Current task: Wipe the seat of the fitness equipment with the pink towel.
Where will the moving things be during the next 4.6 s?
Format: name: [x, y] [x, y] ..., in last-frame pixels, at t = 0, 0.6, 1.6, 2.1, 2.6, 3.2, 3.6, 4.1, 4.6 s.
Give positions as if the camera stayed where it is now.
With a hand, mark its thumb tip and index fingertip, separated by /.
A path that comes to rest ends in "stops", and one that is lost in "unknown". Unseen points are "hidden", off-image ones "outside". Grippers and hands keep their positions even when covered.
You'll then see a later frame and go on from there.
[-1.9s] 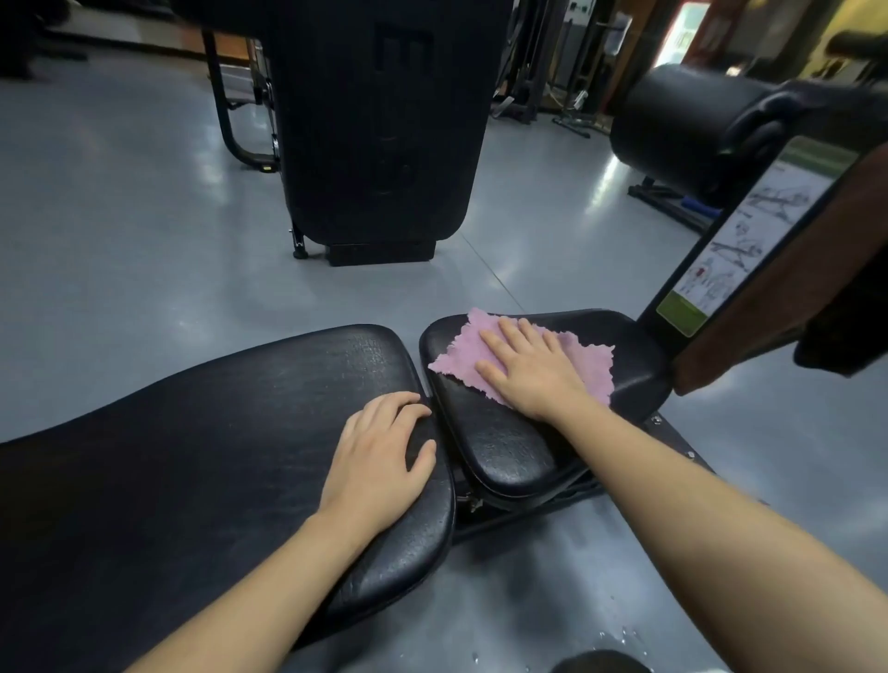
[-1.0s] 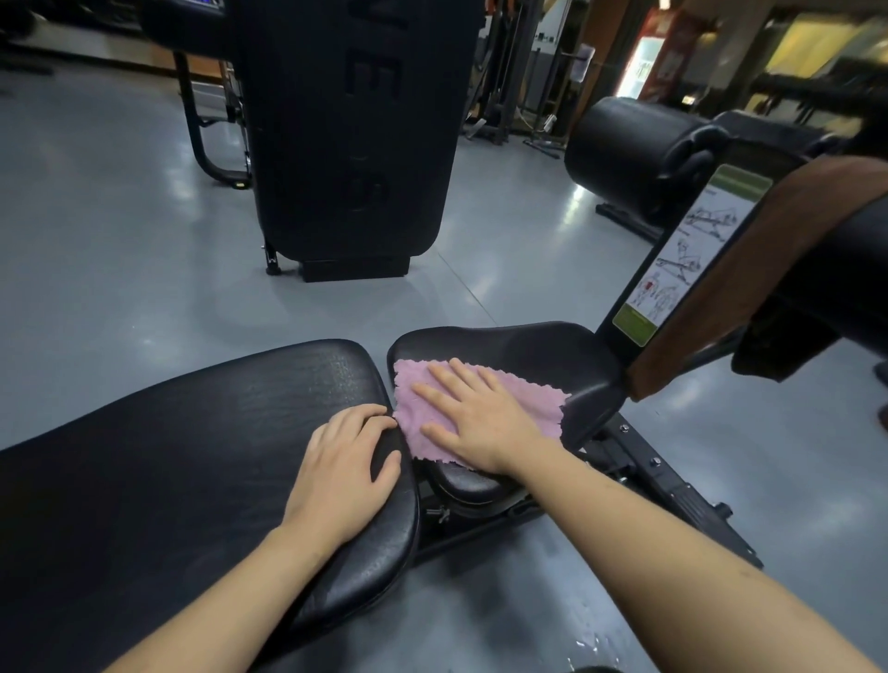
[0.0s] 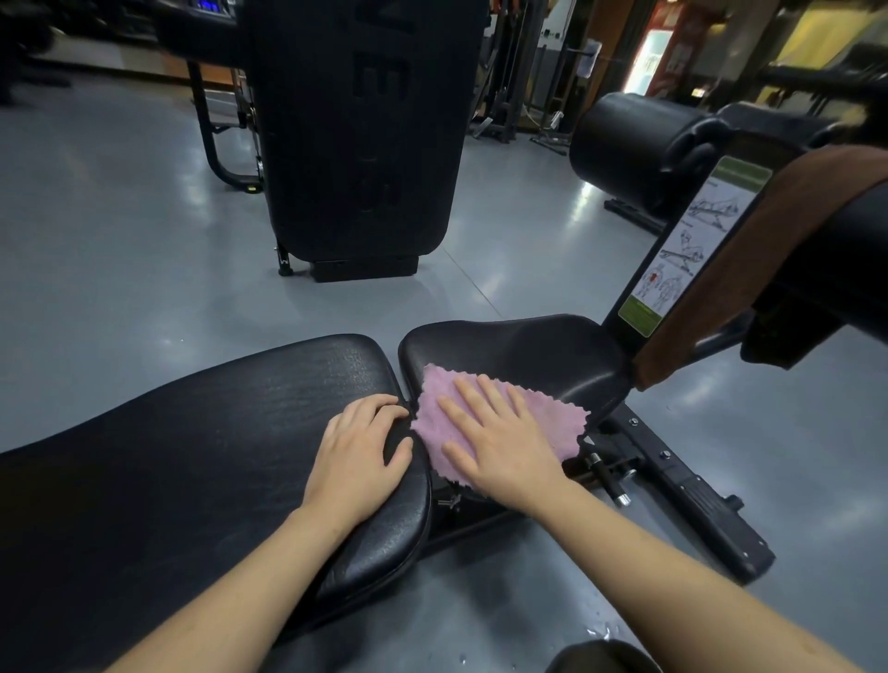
pink towel: [493, 426] [531, 398] [556, 372] [553, 364] [548, 357] [493, 444] [492, 455] [530, 434] [503, 443]
right hand: [447, 439]/[445, 395] [513, 401]/[517, 363] [546, 374]/[546, 348] [519, 358]/[522, 327] [501, 350]/[511, 321] [449, 491]/[445, 433] [492, 503]/[464, 429] [515, 491]/[482, 413] [470, 530]/[450, 424]

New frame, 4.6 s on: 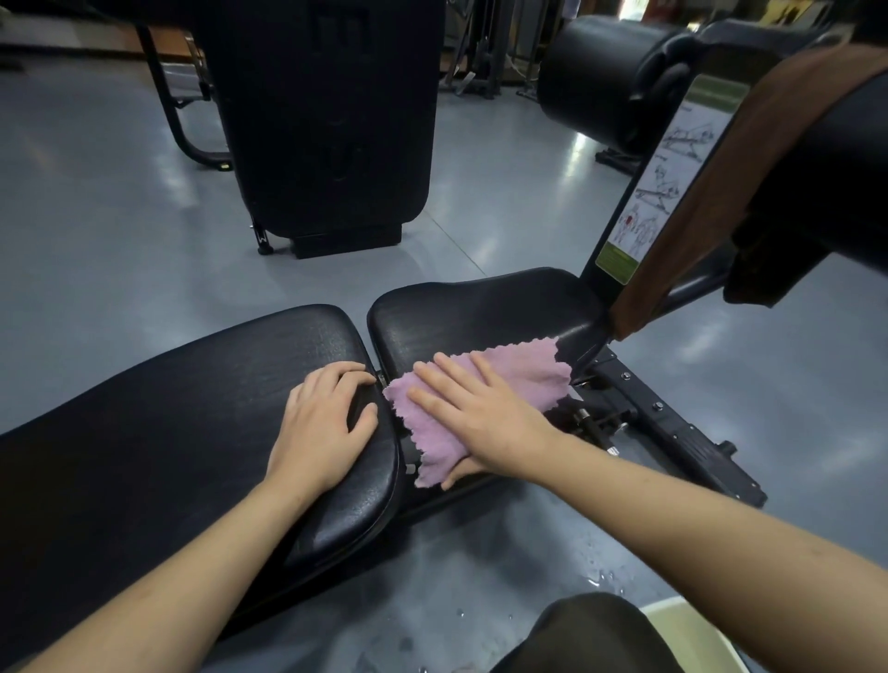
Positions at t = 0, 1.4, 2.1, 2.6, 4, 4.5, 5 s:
pink towel: [475, 402] [543, 352] [465, 403] [464, 397] [416, 322] [424, 313] [502, 301]
right hand: [444, 491]/[420, 388] [545, 427]/[498, 323] [441, 489]/[397, 394] [434, 467]/[418, 443] [366, 322]/[365, 318] [374, 300]/[398, 298] [446, 277]/[469, 288]

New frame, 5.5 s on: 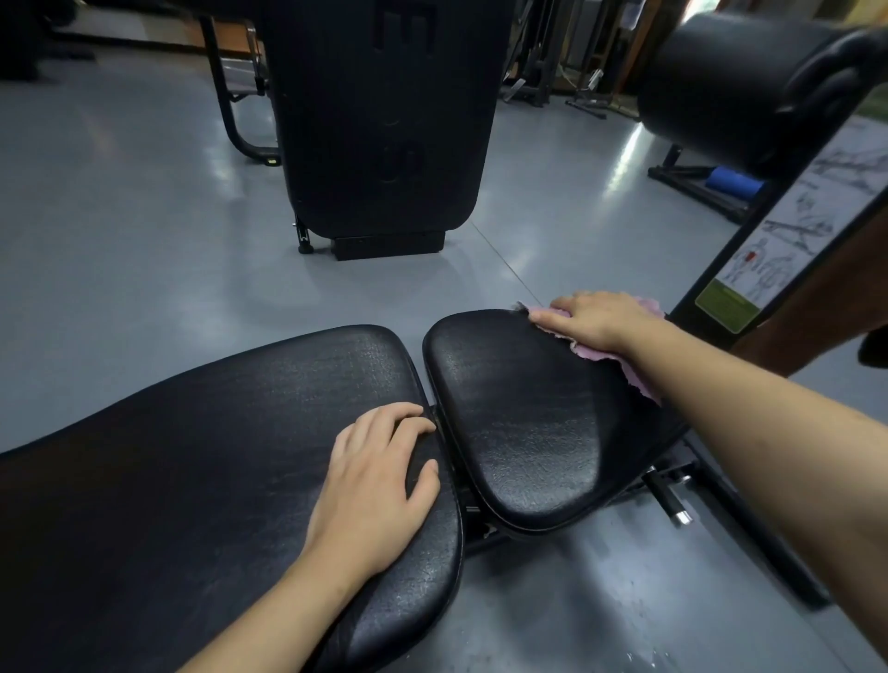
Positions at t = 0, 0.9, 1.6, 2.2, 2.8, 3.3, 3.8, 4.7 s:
pink towel: [599, 340] [595, 336] [664, 366] [664, 406] [626, 437] [655, 422] [649, 418] [644, 426]
right hand: [532, 311]/[557, 325] [540, 319]/[543, 306] [620, 318]/[654, 308] [643, 372]/[724, 372] [618, 397]/[683, 436] [649, 368]/[692, 405] [632, 376]/[714, 410] [630, 382]/[719, 407]

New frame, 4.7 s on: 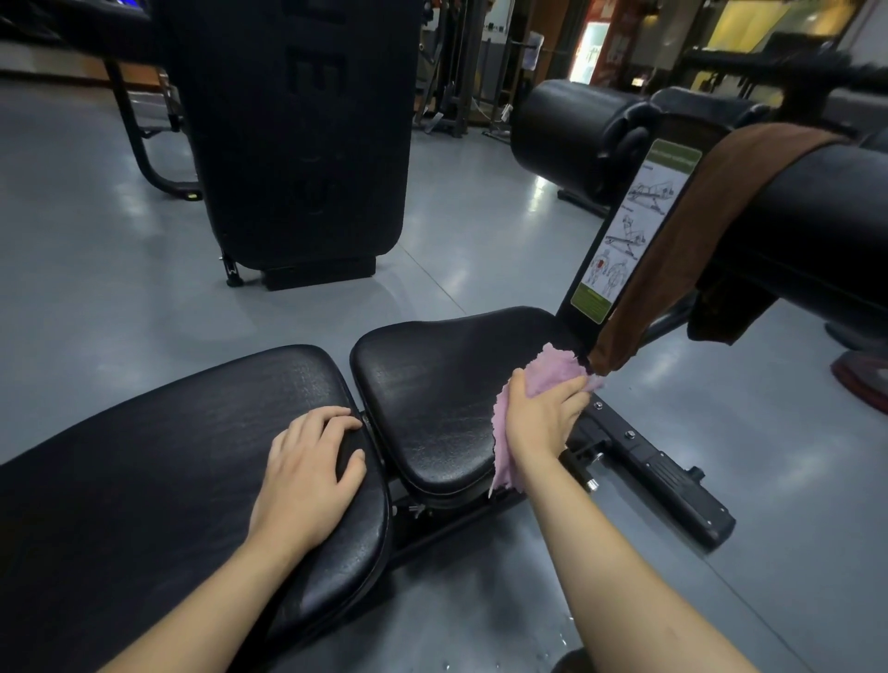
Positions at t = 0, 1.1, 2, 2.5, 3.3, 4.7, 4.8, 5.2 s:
pink towel: [534, 402] [427, 495] [285, 587] [222, 619] [238, 596] [274, 554] [283, 541] [315, 453]
left hand: [357, 452]/[358, 429] [364, 453]/[380, 448] [188, 575]/[244, 511] [98, 601]/[123, 565] [150, 532]/[195, 516] [336, 542]/[315, 466] [345, 524]/[321, 455] [364, 436]/[344, 390]
right hand: [518, 368]/[588, 380] [424, 472]/[419, 418] [259, 565]/[277, 489] [225, 590]/[230, 504] [288, 522]/[255, 489] [427, 419]/[427, 368] stops

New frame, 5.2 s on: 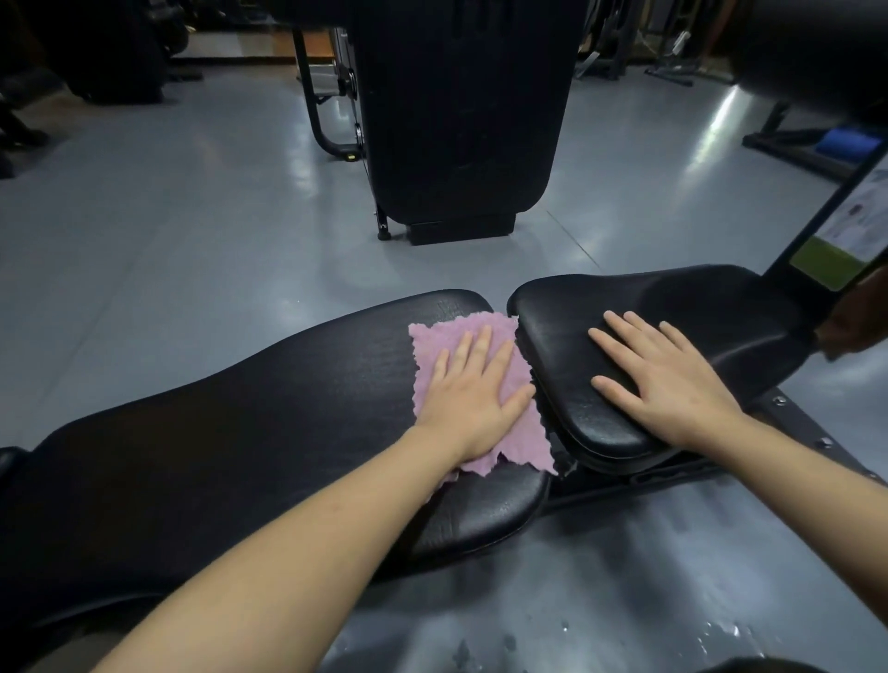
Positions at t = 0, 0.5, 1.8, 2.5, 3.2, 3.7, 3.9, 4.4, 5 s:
pink towel: [475, 394] [470, 352] [449, 362] [432, 408] [421, 462] [412, 377] [410, 355] [391, 386] [355, 499]
left hand: [526, 384]/[506, 337] [518, 340]/[496, 303] [495, 344]/[470, 306] [481, 395]/[460, 349] [470, 444]/[445, 384] [460, 363]/[443, 325] [452, 341]/[437, 305] [432, 376]/[419, 334] [407, 490]/[393, 428]
right hand: [600, 375]/[596, 328] [599, 374]/[596, 328] [549, 396]/[540, 361] [501, 391]/[507, 357] [497, 394]/[492, 363] [466, 392]/[475, 357] [463, 403]/[474, 356] stops

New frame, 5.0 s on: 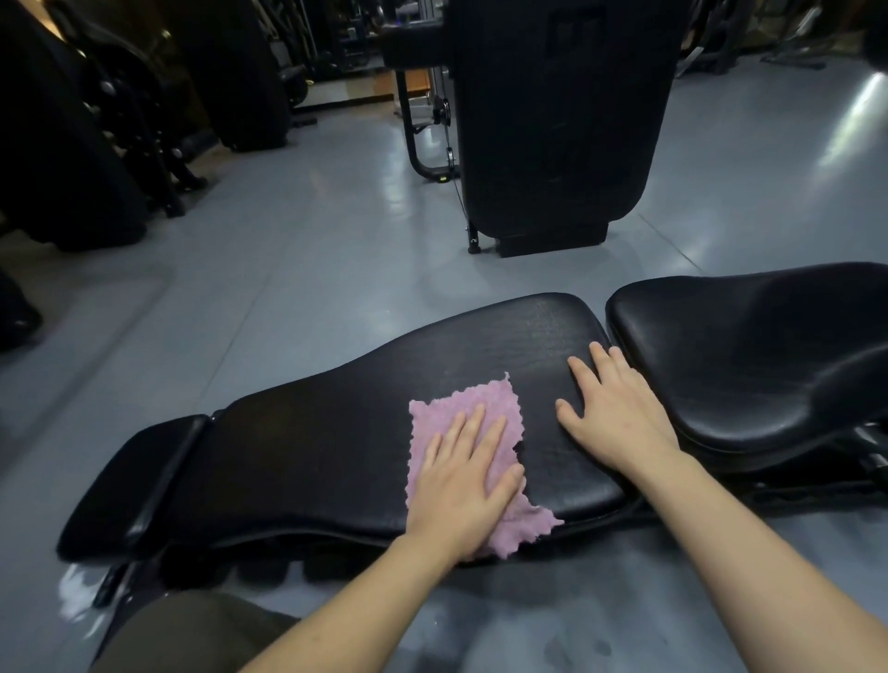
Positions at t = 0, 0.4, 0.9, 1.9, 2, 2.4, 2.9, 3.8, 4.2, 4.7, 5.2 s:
pink towel: [469, 468] [462, 440] [446, 375] [436, 465] [437, 466] [406, 415] [393, 387] [383, 474] [379, 457] [356, 402] [332, 432]
left hand: [516, 464]/[500, 411] [504, 424]/[491, 379] [481, 360]/[468, 332] [476, 458]/[458, 409] [475, 453]/[457, 407] [438, 397]/[426, 364] [417, 364]/[408, 339] [417, 464]/[405, 418] [412, 437]/[400, 399] [382, 381]/[373, 355] [360, 429]/[366, 390]
right hand: [560, 395]/[576, 350] [552, 402]/[568, 354] [553, 402]/[564, 355] [504, 419]/[512, 374] [503, 417]/[512, 372] [504, 420]/[515, 385] [503, 424]/[516, 389] [454, 431]/[462, 388] [452, 434]/[461, 391] [458, 440]/[474, 411] [460, 441]/[475, 411]

